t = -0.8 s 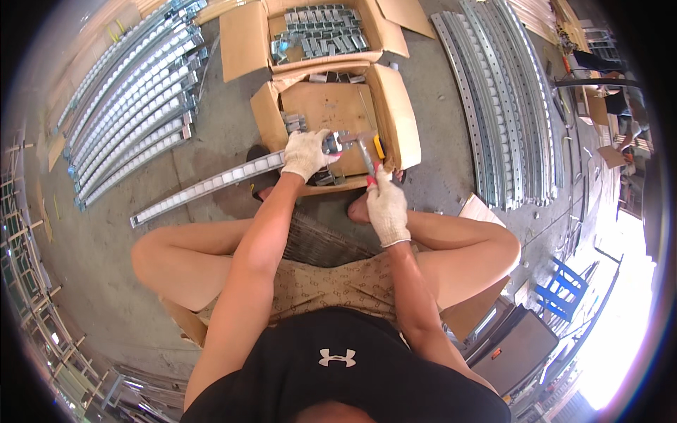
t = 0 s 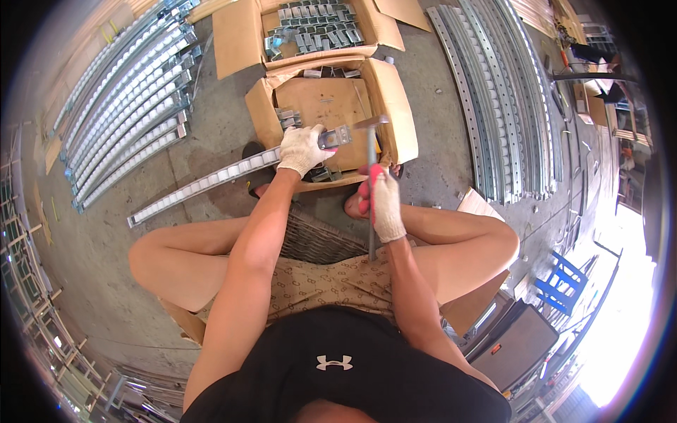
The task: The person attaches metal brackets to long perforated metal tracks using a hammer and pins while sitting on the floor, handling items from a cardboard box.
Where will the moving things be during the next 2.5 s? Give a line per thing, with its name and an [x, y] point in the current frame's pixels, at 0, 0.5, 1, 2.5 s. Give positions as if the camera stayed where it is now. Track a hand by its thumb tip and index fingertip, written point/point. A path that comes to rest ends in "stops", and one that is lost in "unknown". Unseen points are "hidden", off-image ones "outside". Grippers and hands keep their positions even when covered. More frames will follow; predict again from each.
long metal roller track with end bracket: [245, 167] [245, 169] [240, 172] [220, 173]
left hand: [333, 151]/[321, 135] [328, 153]/[315, 136] [313, 169]/[304, 128] [239, 166]/[245, 151]

